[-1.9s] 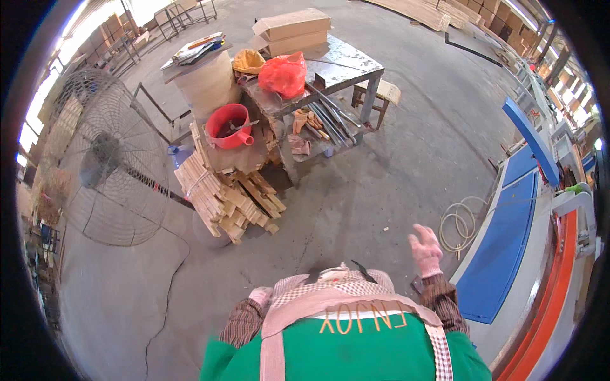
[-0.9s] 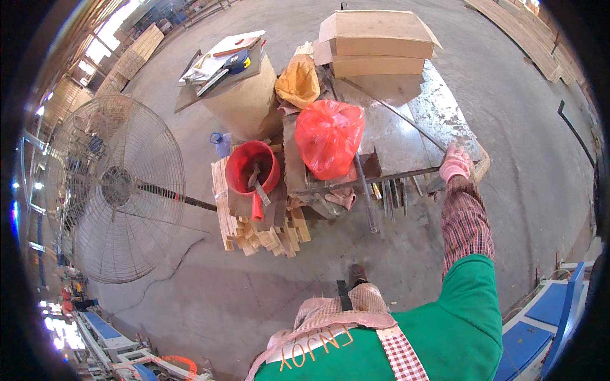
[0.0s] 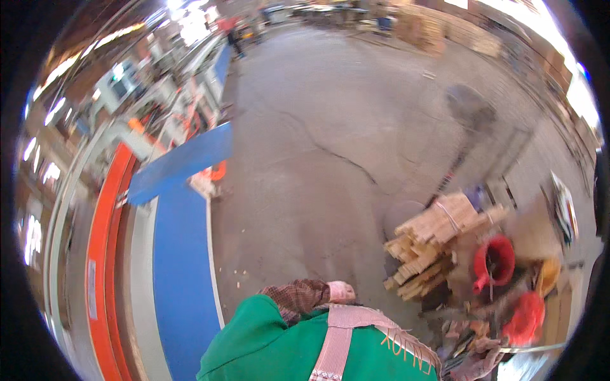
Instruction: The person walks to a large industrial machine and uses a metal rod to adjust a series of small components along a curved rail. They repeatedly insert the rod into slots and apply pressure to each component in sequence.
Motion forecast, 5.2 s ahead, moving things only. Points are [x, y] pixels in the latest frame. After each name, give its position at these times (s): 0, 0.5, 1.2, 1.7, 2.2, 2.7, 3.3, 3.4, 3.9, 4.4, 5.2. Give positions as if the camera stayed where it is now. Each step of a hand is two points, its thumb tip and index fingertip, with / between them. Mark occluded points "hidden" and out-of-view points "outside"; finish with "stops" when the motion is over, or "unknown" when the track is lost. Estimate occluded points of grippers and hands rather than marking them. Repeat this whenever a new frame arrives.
long flat metal rod: [539, 349] [280, 85] [226, 81] [221, 72] [222, 63] [212, 64] [196, 61] [194, 60] [179, 70] [176, 74] [173, 68]
left hand: [350, 297]/[349, 297] [247, 134]/[254, 129] [230, 78]/[234, 83] [229, 72]/[234, 77] [225, 66]/[229, 69] [215, 65]/[219, 66] [197, 60]/[200, 61] [195, 60]/[198, 61] [177, 80]/[181, 79] [176, 74]/[180, 73] [172, 69]/[173, 71]
right hand: [491, 341]/[500, 328] [291, 167]/[284, 163] [277, 105]/[273, 104] [265, 78]/[259, 77] [255, 67]/[251, 67] [241, 63]/[237, 63] [218, 58]/[214, 57] [215, 57]/[210, 57] [194, 67]/[189, 68] [193, 64]/[189, 65] [187, 64]/[184, 64]

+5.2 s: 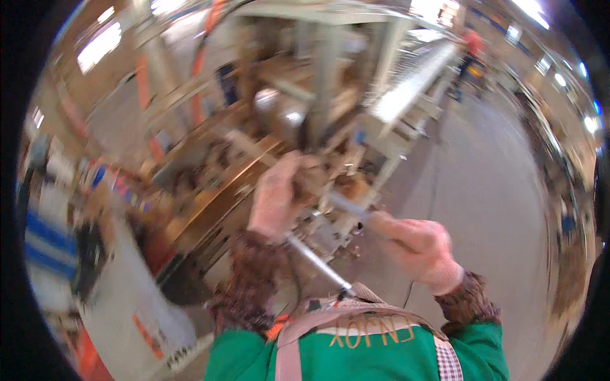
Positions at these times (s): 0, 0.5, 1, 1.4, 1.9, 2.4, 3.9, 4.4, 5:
long flat metal rod: [307, 182] [392, 179] [447, 186] [417, 153] [399, 134] [407, 124] [410, 116] [419, 114] [421, 104]
left hand: [297, 161]/[307, 164] [435, 192]/[433, 197] [461, 186]/[460, 194] [428, 148]/[430, 156] [412, 128]/[414, 137] [414, 117]/[416, 128] [421, 113]/[423, 124] [436, 115]/[437, 124] [427, 101]/[432, 111]
right hand: [388, 242]/[378, 217] [433, 266]/[425, 256] [474, 244]/[473, 229] [458, 196]/[453, 183] [446, 166]/[439, 154] [447, 152]/[439, 149] [446, 141]/[440, 142] [461, 143]/[455, 142] [455, 124]/[447, 126]

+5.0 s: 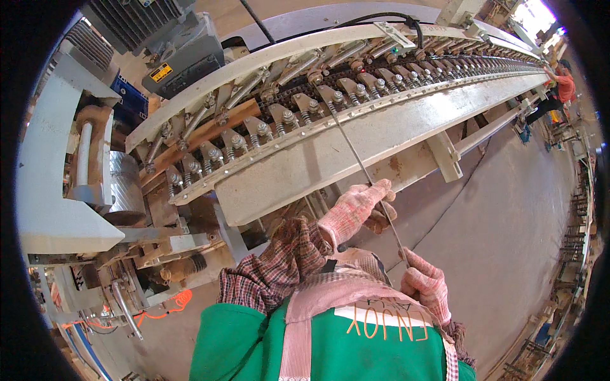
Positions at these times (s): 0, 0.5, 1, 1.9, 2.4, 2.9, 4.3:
long flat metal rod: [369, 179] [363, 179] [381, 170] [363, 179] [393, 184] [414, 162] [390, 146]
left hand: [385, 180]/[391, 201] [378, 182]/[384, 204] [395, 172]/[404, 187] [378, 185]/[389, 200] [405, 186]/[416, 197] [421, 162]/[426, 170] [353, 81]/[339, 76]
right hand: [407, 272]/[400, 252] [397, 274]/[393, 257] [428, 254]/[423, 237] [399, 274]/[402, 250] [437, 265]/[437, 242] [432, 237]/[438, 215] [418, 229]/[421, 210]

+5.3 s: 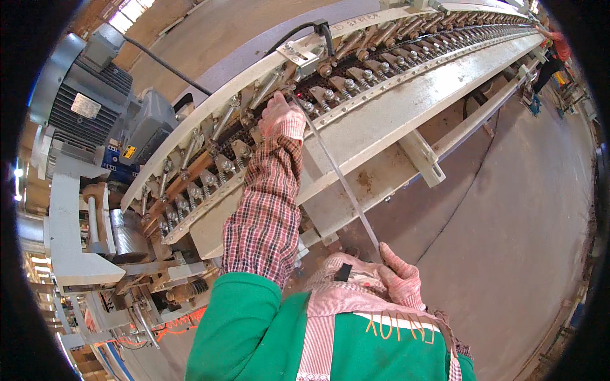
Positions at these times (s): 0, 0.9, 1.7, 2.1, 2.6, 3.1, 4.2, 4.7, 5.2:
long flat metal rod: [339, 174] [334, 174] [332, 178] [338, 173] [335, 170] [333, 166] [370, 157] [363, 150] [349, 160]
right hand: [377, 264]/[380, 246] [368, 260]/[370, 243] [368, 267]/[371, 246] [377, 261]/[378, 240] [370, 259]/[373, 237] [376, 257]/[378, 237] [431, 233]/[425, 212] [432, 228]/[425, 208] [407, 248]/[406, 224]

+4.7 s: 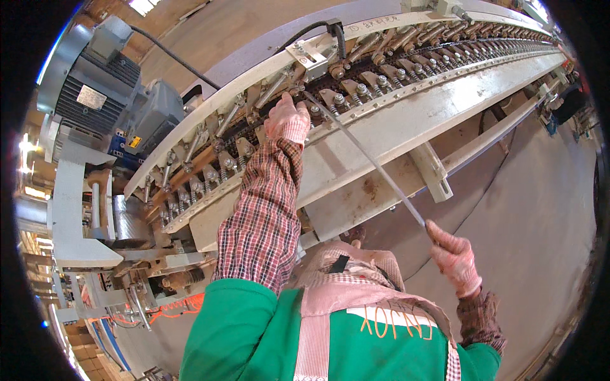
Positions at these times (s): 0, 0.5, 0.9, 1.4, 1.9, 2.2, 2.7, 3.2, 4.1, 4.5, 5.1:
long flat metal rod: [372, 160] [356, 169] [353, 171] [349, 168] [353, 179] [354, 178] [349, 173] [397, 171] [414, 148] [414, 138] [414, 135]
left hand: [300, 103]/[285, 100] [301, 104]/[287, 101] [302, 104]/[286, 100] [304, 103]/[288, 99] [302, 104]/[285, 95] [302, 103]/[287, 102] [304, 105]/[289, 100] [315, 104]/[307, 95] [340, 85]/[324, 81] [340, 85]/[324, 84] [335, 84]/[324, 80]
right hand: [431, 249]/[428, 227] [403, 265]/[405, 242] [399, 271]/[401, 248] [391, 267]/[392, 244] [390, 280]/[393, 258] [392, 278]/[396, 256] [383, 270]/[387, 248] [424, 278]/[430, 256] [466, 235]/[463, 214] [470, 215]/[466, 193] [471, 215]/[465, 192]

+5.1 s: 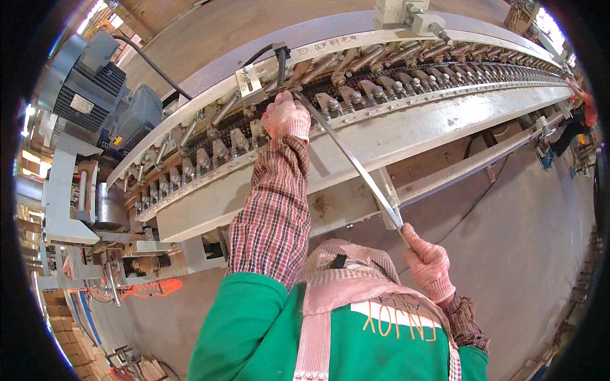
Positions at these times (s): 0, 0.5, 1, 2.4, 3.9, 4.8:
long flat metal rod: [356, 163] [355, 166] [349, 164] [350, 168] [354, 163] [344, 166]
right hand: [408, 252]/[405, 228] [403, 254]/[402, 231] [390, 254]/[389, 232] [392, 257]/[393, 234] [405, 254]/[401, 228] [379, 255]/[382, 232]

